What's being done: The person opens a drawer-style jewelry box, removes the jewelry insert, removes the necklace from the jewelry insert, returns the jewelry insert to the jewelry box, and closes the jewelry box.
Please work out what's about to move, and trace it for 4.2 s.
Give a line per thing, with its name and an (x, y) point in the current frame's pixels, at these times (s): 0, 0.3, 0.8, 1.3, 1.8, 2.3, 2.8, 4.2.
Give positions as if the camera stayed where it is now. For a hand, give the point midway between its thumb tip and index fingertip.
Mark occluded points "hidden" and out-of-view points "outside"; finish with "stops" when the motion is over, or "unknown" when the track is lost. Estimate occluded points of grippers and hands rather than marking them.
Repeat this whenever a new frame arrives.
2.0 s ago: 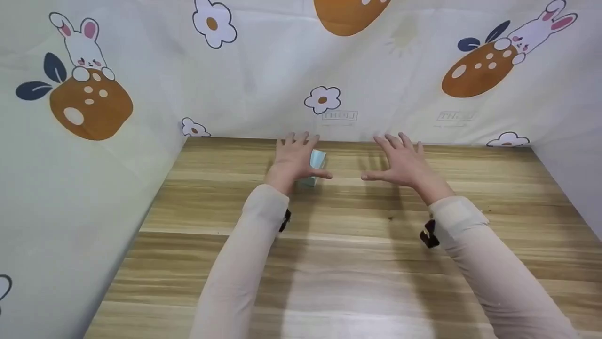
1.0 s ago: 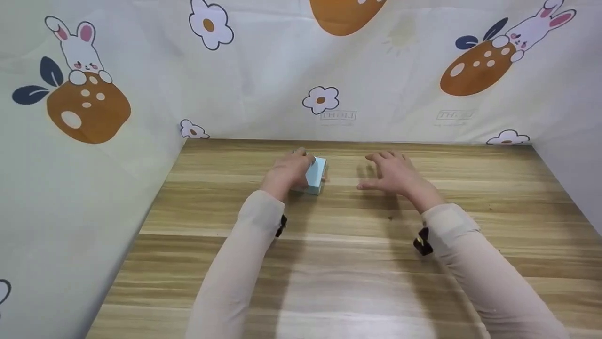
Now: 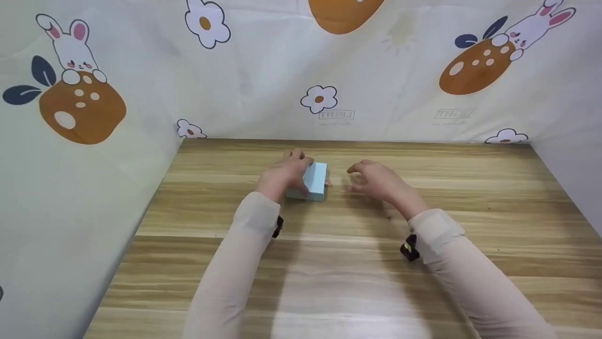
light blue drawer-style jewelry box: (313, 181) (315, 182) (321, 187) (322, 188) stops
left hand: (307, 181) (309, 183) (314, 189) stops
right hand: (345, 182) (342, 185) (335, 190) (334, 193) (332, 194) (336, 193) (334, 192) (358, 198)

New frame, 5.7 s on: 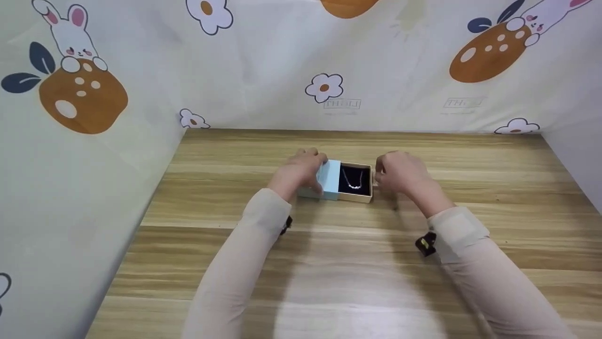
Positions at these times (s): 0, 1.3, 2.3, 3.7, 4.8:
right hand: (375, 178) (344, 183) (345, 185) (350, 172) (364, 164)

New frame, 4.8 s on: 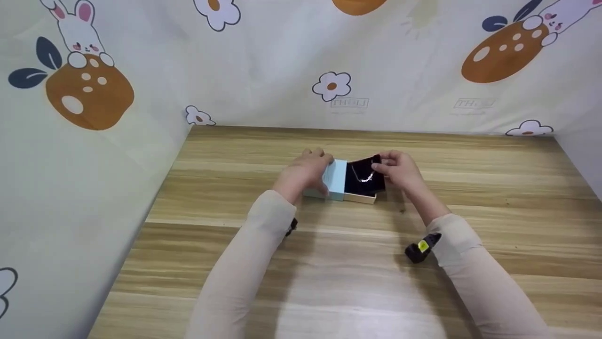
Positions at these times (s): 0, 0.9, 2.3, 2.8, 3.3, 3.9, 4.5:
black foam jewelry insert: (364, 176) (366, 167) (360, 148) (345, 136) (352, 137) (346, 134) (332, 134)
thin silver necklace: (364, 179) (369, 170) (364, 157) (348, 148) (357, 146) (359, 147) (361, 140)
left hand: (326, 181) (336, 165) (359, 163) (344, 151) (347, 146) (332, 139) (318, 139)
right hand: (371, 165) (375, 157) (371, 137) (366, 143) (354, 148) (356, 152) (360, 149)

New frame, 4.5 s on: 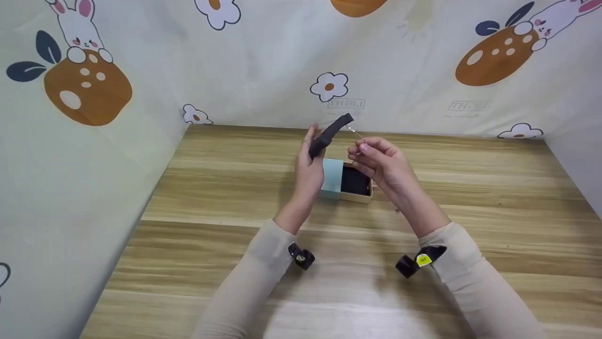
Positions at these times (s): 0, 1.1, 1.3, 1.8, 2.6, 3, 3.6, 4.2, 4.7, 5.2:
black foam jewelry insert: (329, 134) (319, 137) (317, 138) (315, 138) (311, 141) (313, 144) (312, 146) (309, 140) stops
thin silver necklace: (358, 139) (371, 139) (377, 136) (387, 133) (403, 127) (411, 124) (420, 120) (437, 115) (456, 108) (474, 110)
left hand: (316, 138) (307, 142) (306, 142) (302, 143) (299, 145) (299, 147) (296, 150) (301, 148) (305, 155) (309, 155)
right hand: (357, 148) (372, 133) (377, 130) (388, 126) (404, 121) (412, 119) (423, 114) (438, 109) (464, 104) (482, 107)

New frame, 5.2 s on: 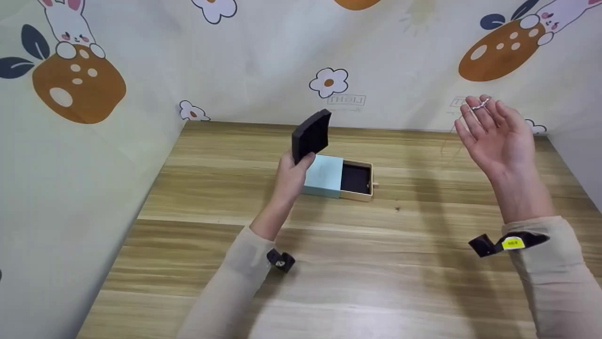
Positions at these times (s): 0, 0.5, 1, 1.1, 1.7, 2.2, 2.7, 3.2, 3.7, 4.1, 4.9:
thin silver necklace: (478, 106) (486, 103) (491, 102) (482, 115) (457, 164) (456, 169) (458, 172) (456, 172) (458, 170) (451, 163) (451, 163)
right hand: (485, 104) (500, 97) (506, 100) (493, 110) (463, 150) (459, 170) (461, 181) (466, 188) (470, 185) (468, 179) (443, 167)

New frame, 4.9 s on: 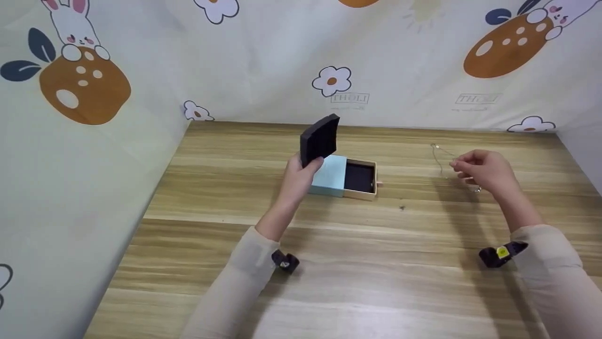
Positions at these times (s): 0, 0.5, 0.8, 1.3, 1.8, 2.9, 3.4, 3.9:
black foam jewelry insert: (320, 140) (331, 148) (338, 154) (348, 159) (352, 163) (372, 157) (375, 164) (376, 169)
left hand: (317, 157) (327, 164) (334, 169) (343, 172) (345, 176) (332, 173) (331, 180) (330, 183)
right hand: (448, 166) (419, 163) (399, 166) (368, 167) (364, 167) (383, 163) stops

